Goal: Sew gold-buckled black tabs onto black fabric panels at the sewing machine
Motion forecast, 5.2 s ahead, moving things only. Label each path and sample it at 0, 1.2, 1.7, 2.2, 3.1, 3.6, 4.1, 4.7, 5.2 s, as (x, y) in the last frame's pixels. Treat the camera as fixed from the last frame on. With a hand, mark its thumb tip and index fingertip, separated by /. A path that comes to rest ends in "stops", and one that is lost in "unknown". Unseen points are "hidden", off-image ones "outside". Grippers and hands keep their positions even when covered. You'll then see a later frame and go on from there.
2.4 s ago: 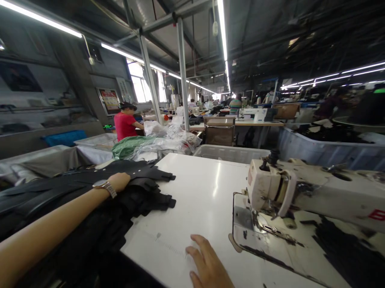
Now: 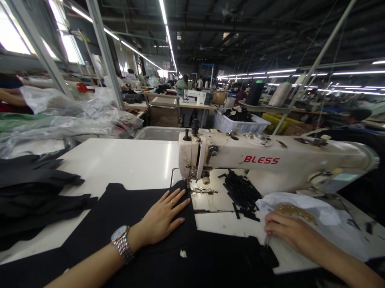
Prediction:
pink thread snips: (268, 238) (218, 184) stops
black fabric tab: (236, 211) (236, 210) (214, 212) (214, 223) (207, 208) (205, 205) (205, 207) (205, 218) (206, 221)
gold buckle ring: hidden hidden hidden (240, 225) (220, 211) (207, 205) (205, 206) (204, 212) (205, 216)
right hand: (269, 230)/(265, 234) (236, 225)/(231, 224) (233, 213)/(231, 216) (247, 221)/(239, 220) (225, 209)/(222, 209) (207, 204)/(212, 205) (205, 208)/(208, 208) (204, 218)/(211, 219) (205, 214)/(207, 217)

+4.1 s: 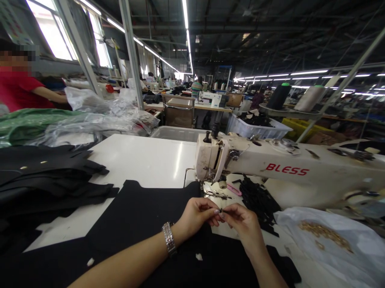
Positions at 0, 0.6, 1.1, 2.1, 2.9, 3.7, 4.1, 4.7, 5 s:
black fabric panel: (155, 242) (155, 242) (155, 242) (155, 242) (155, 242) (155, 242) (155, 242) (166, 236) (167, 235)
black fabric tab: (220, 211) (220, 222) (221, 226) (221, 216) (222, 212) (221, 215) (221, 215) (197, 185) (197, 186)
gold buckle ring: (220, 210) (220, 217) (221, 221) (217, 214) (218, 210) (217, 214) (217, 213) hidden hidden
left hand: (222, 210)/(218, 214) (222, 227)/(221, 215) (222, 227)/(218, 222) (220, 219)/(214, 201) (220, 213)/(214, 207) (219, 214)/(223, 215) (219, 218)/(220, 215) (198, 194)/(195, 197) (197, 197)/(197, 197)
right hand: (221, 212)/(223, 213) (219, 223)/(226, 225) (221, 219)/(222, 222) (224, 219)/(225, 218) (225, 213)/(226, 214) (224, 218)/(224, 217) (225, 219)/(224, 222) (205, 242)/(201, 224) (205, 239)/(204, 222)

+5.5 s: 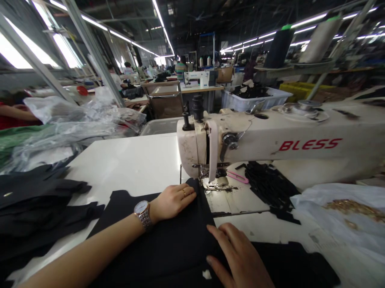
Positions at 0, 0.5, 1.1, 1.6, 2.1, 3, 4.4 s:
black fabric panel: (164, 256) (167, 247) (167, 249) (167, 245) (165, 246) (169, 244) (166, 250)
left hand: (193, 200)/(197, 196) (196, 188)/(199, 187) (195, 190)/(198, 187) (195, 188)/(198, 188) stops
right hand: (215, 254)/(208, 229) (212, 252)/(209, 228) (208, 261)/(208, 233) unknown

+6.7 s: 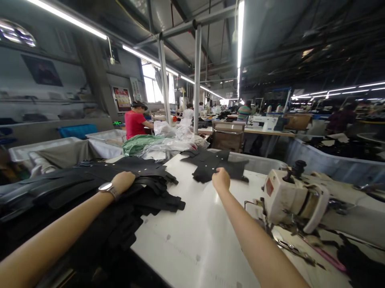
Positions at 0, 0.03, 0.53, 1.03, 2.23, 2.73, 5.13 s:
black fabric panel: (121, 171) (121, 171) (137, 195) (192, 246) (229, 287) (225, 276) (254, 277)
black fabric tab: hidden hidden hidden hidden hidden (355, 268) (288, 270)
right hand: (215, 169)/(217, 168) (213, 172)/(215, 171) (196, 189)/(197, 189) (237, 260)/(237, 239) outside (371, 284)/(360, 276) outside

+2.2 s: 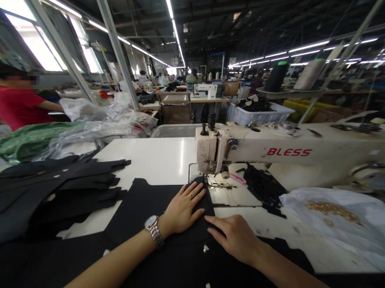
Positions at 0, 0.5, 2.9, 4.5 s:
black fabric panel: (165, 244) (163, 237) stops
black fabric tab: hidden (250, 179) (206, 205) hidden
left hand: (204, 212)/(207, 192) (208, 204)/(210, 205) (204, 208)/(210, 203) (218, 223)/(228, 219)
right hand: (211, 228)/(204, 220) (255, 184)/(251, 183) (309, 206)/(313, 207) (379, 202)/(374, 197)

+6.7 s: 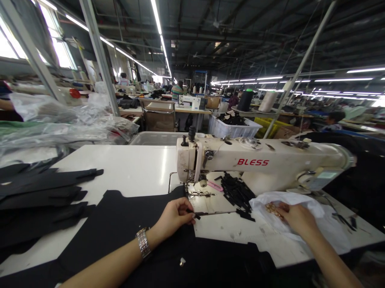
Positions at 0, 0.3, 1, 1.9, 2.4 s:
black fabric tab: (196, 216) (196, 217) (195, 216) (190, 201) (192, 203)
gold buckle ring: hidden hidden (276, 204) (192, 199) (193, 199)
left hand: (198, 216)/(192, 211) (197, 216)/(191, 212) (197, 215)/(191, 211) (189, 200)/(188, 201) (190, 203)/(188, 203)
right hand: (277, 207)/(280, 212) (278, 208)/(283, 215) (280, 205)/(281, 210) (195, 200)/(192, 197) (197, 200)/(197, 192)

